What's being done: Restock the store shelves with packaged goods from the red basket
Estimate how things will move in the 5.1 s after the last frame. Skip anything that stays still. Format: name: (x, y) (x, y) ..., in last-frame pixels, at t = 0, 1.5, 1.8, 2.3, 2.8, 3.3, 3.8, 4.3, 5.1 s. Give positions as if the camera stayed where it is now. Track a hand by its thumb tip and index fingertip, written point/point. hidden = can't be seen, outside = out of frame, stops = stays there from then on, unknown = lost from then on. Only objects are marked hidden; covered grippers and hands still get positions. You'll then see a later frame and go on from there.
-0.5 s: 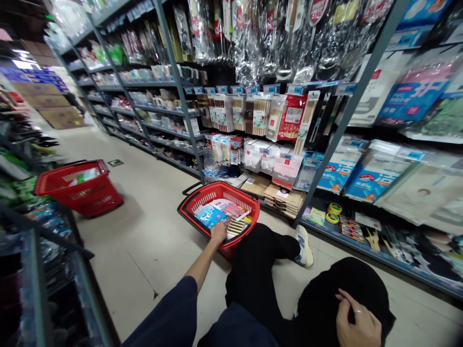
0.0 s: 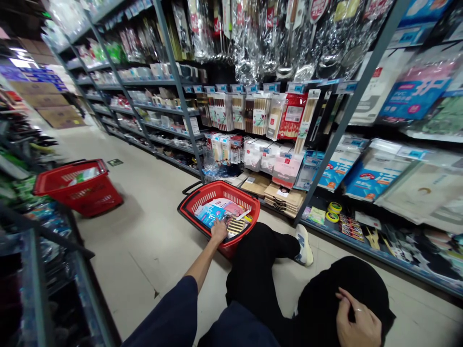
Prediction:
blue PVC gloves pack: hidden (297, 268) (296, 267) (312, 266) (311, 260) (327, 257) (417, 144) (426, 97) (428, 88)
right hand: (344, 299)/(342, 290) (313, 280)/(309, 274) (313, 284)/(309, 275) (324, 291)/(314, 285) (323, 285)/(316, 277) (346, 278)/(346, 266) (440, 137)/outside (442, 90)/outside (447, 77)/outside

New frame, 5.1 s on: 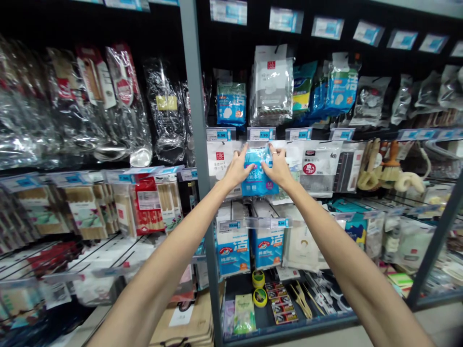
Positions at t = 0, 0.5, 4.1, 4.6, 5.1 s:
left hand: (254, 166)/(250, 144) (255, 164)/(253, 142) outside outside outside

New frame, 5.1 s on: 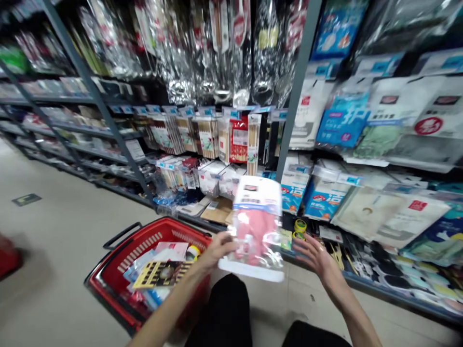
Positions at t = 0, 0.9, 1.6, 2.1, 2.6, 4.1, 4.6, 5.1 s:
pink rubber gloves pack: (255, 229) (287, 237) (286, 243) (287, 245) (288, 247) (287, 243) (292, 242) (293, 230)
left hand: (238, 242)/(236, 240) (279, 231)/(280, 232) (281, 240)/(281, 240) (284, 243)/(284, 241) (286, 248)/(284, 244) (284, 240)/(286, 240) (286, 240)/(287, 241) (284, 231)/(282, 224)
right hand: (321, 249)/(302, 241) (291, 237)/(292, 237) (298, 236)/(300, 238) (300, 239)/(303, 240) (302, 243)/(304, 242) (304, 237)/(303, 238) (305, 236)/(306, 236) (306, 231)/(311, 226)

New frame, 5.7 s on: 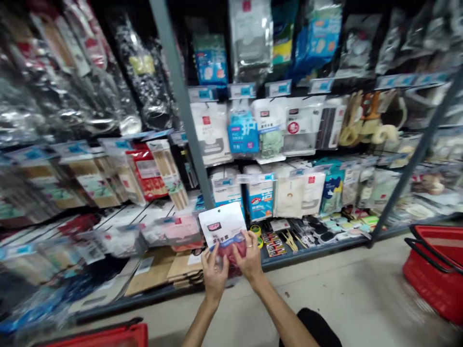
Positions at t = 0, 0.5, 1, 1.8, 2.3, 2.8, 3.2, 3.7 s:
pink rubber gloves pack: (226, 239) (288, 143) (281, 128) (281, 128) (282, 129) (277, 132) (282, 133) (284, 132)
left hand: (226, 253)/(220, 240) (282, 148)/(281, 134) (275, 132)/(274, 118) (272, 132)/(273, 117) (273, 121)/(270, 106) unknown
right hand: (238, 244)/(244, 229) (296, 139)/(301, 129) (287, 122)/(293, 111) (288, 120)/(293, 111) (287, 117)/(292, 105) (276, 108)/(284, 96) (279, 108)/(283, 99) (286, 112)/(287, 103)

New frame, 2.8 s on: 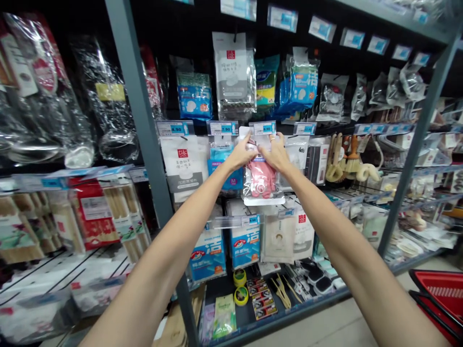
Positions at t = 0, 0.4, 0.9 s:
right hand: (259, 148)/(268, 136) (262, 148)/(267, 139) (270, 153)/(271, 144)

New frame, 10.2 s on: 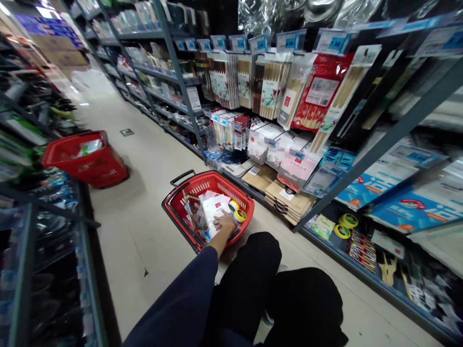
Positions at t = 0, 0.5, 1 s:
white and grey pack with red logo: hidden (206, 198) (284, 246)

